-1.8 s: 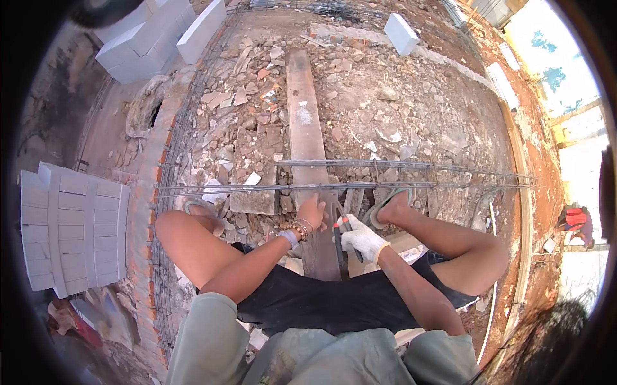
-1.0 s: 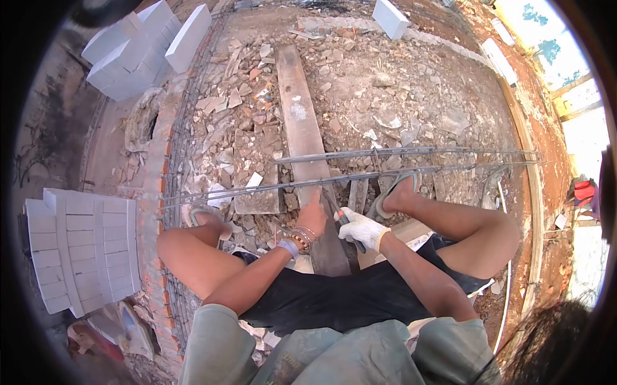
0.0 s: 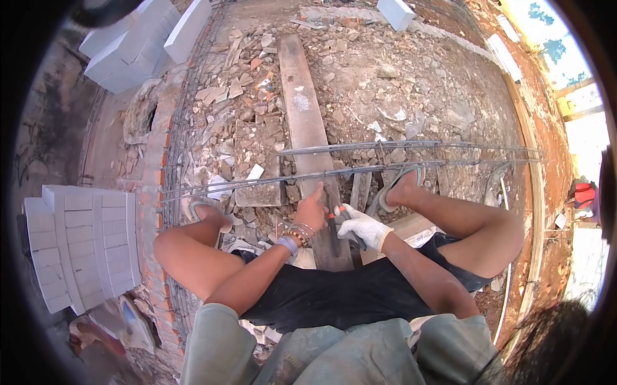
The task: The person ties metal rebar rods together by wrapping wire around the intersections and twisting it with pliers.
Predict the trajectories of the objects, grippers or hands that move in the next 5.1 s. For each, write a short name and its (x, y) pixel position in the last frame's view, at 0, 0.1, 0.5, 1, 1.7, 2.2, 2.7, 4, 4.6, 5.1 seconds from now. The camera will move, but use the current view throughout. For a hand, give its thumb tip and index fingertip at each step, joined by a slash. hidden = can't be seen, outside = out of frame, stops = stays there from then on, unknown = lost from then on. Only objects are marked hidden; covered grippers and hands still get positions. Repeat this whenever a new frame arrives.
steel pincer pliers with black and orange handles: (336, 212) (337, 214) (339, 211) (336, 212) (339, 210) (341, 210) (349, 205) (348, 208) (340, 225) (338, 229)
left hand: (320, 202)/(322, 183) (318, 201)/(321, 184) (323, 200)/(323, 185) (326, 187)/(325, 182) (326, 185)/(320, 187) (327, 182)/(321, 187) (326, 183)/(323, 188) (328, 175)/(323, 180) stops
right hand: (343, 231)/(336, 215) (341, 233)/(335, 218) (338, 233)/(335, 220) (343, 229)/(332, 215) (346, 233)/(340, 218) (351, 230)/(342, 215) (356, 227)/(346, 216) (349, 230)/(344, 218) (336, 227)/(343, 220) (337, 193)/(334, 177)

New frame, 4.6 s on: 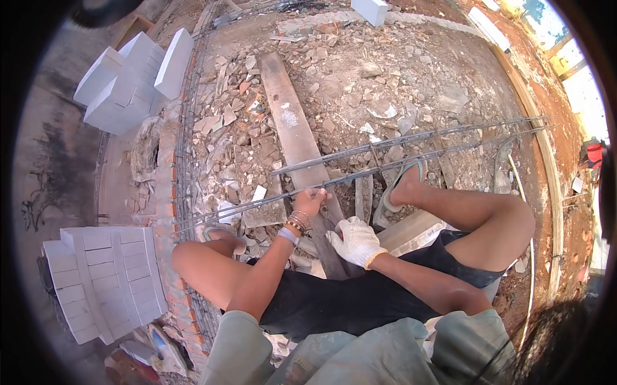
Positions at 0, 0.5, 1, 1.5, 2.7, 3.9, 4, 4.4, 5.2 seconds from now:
steel pincer pliers with black and orange handles: (339, 234) (338, 239) (338, 239) (338, 239) (346, 219) (336, 222) (336, 222) (336, 222) (345, 216)
thin metal tie wire: (324, 189) (324, 191) (326, 191) (323, 188) (322, 191) (321, 194) (320, 195) (321, 193) (335, 183)
left hand: (324, 190)/(326, 196) (324, 189)/(326, 197) (327, 192)/(324, 191) (327, 187)/(330, 191) (306, 202)/(322, 210) (313, 206)/(324, 217) (313, 207)/(323, 218) (312, 208)/(319, 216) (342, 183)/(341, 203)
right hand: (334, 237)/(342, 229) (330, 204)/(327, 188) (332, 197)/(337, 201) (324, 202)/(327, 208) (350, 238)/(345, 225) (335, 243)/(331, 228) (335, 242)/(333, 229) (333, 238)/(335, 228) (337, 233)/(351, 222)

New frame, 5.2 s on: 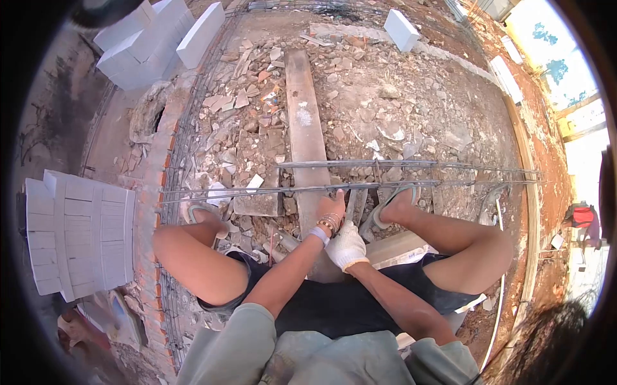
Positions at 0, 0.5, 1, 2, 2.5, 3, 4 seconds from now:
steel pincer pliers with black and orange handles: (340, 221) (333, 226) (344, 222) (349, 216) (354, 218) (351, 214) (342, 220)
thin metal tie wire: (337, 189) (325, 191) stops
left hand: (343, 190)/(337, 209) (345, 198)/(342, 205) (348, 198)/(349, 204) (343, 196)/(351, 202) (349, 193)/(350, 202) (351, 197)/(353, 206) (328, 186)/(329, 193)
right hand: (330, 236)/(345, 228) (328, 242)/(329, 246) (346, 242)/(353, 239) (360, 234)/(367, 228) (355, 242)/(368, 225) (358, 231)/(366, 227) (353, 239)/(351, 223)

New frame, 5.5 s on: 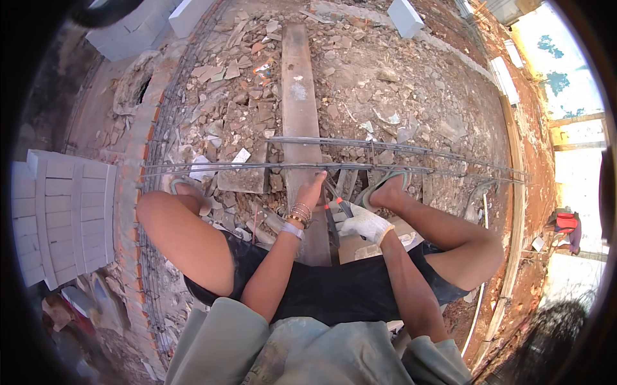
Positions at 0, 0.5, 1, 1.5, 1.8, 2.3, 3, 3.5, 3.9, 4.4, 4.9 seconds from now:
steel pincer pliers with black and orange handles: (334, 203) (332, 212) (342, 180) (393, 181) (382, 179) (361, 189) (342, 196) (338, 197) (338, 196) (341, 194) (335, 194)
left hand: (323, 173)/(321, 189) (313, 188)/(325, 203) (341, 173)/(346, 195) (338, 181)/(325, 138) (356, 186)/(351, 163) (332, 181)/(341, 190) (317, 189)/(317, 200) (316, 189)/(314, 196) (320, 190)/(315, 197) (320, 190)/(319, 199) (338, 184)/(337, 192)
right hand: (343, 227)/(334, 207) (330, 229)/(339, 192) (325, 210)/(333, 185) (357, 211)/(358, 202) (354, 218)/(356, 203) (366, 214)/(358, 206) (351, 220)/(342, 214) (347, 222)/(338, 214) (348, 216)/(346, 202) (354, 213)/(346, 197) (338, 218)/(344, 208)

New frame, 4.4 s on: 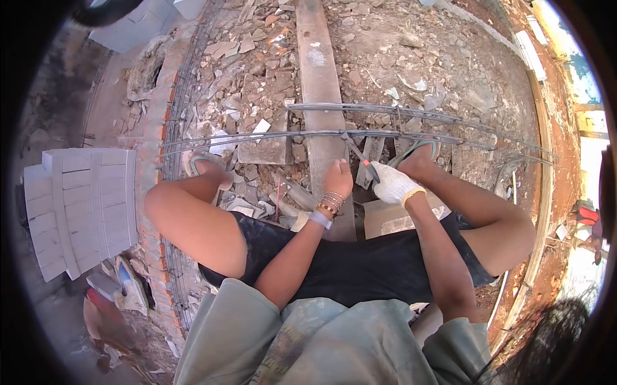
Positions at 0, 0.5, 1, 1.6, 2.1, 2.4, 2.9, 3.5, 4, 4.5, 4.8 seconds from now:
steel pincer pliers with black and orange handles: (365, 163) (360, 163) (366, 157) (368, 157) (367, 168) (357, 168) (372, 156) (370, 167) (372, 166) (383, 155) (384, 151)
left hand: (344, 158)/(343, 168) (363, 152)/(362, 161) (367, 147)/(369, 154) (371, 147)/(370, 150) (366, 140)/(368, 147) (358, 143)/(354, 157) (380, 144)/(377, 149) (371, 146)/(372, 158) (380, 146)/(374, 153) (381, 131)/(381, 145) (377, 125)/(382, 143)
right hand: (380, 183)/(372, 166) (363, 188)/(369, 177) (377, 184)/(376, 170) (377, 181)/(376, 162) (371, 203)/(381, 182) (359, 188)/(350, 195) (382, 185)/(389, 181) (375, 192)/(376, 182) (376, 188)/(390, 175) (395, 173)/(401, 157) (394, 164)/(399, 152)

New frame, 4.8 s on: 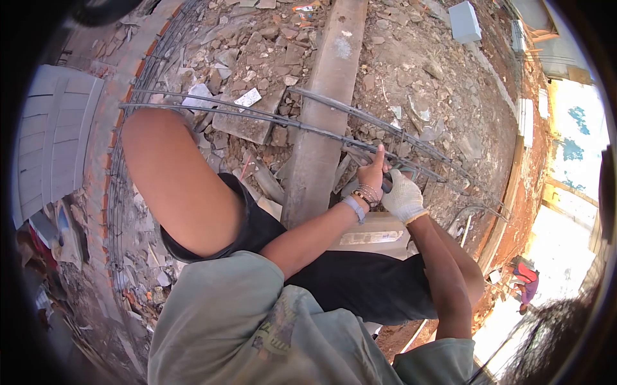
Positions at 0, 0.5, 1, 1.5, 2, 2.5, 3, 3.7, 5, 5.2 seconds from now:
steel pincer pliers with black and orange handles: (378, 173) (359, 188) (368, 176) (372, 174) (377, 172) (359, 183) (356, 185) (352, 184) (346, 190) (342, 192)
left hand: (382, 146)/(380, 165) (365, 158)/(357, 175) (372, 157)/(369, 169) (373, 159)/(373, 171) (375, 160)/(376, 170) (367, 166)/(359, 178) (369, 176)/(366, 182) (367, 168)/(363, 183) (362, 175)/(344, 175) (360, 175)/(341, 172)
right hand: (384, 189)/(392, 179) (361, 203)/(350, 206) (359, 206)/(360, 213) (372, 205)/(372, 208) (380, 203)/(383, 206) (352, 210)/(354, 217) (344, 216)/(351, 208) (335, 205)/(337, 213) (341, 204)/(327, 207) (332, 205)/(329, 209)

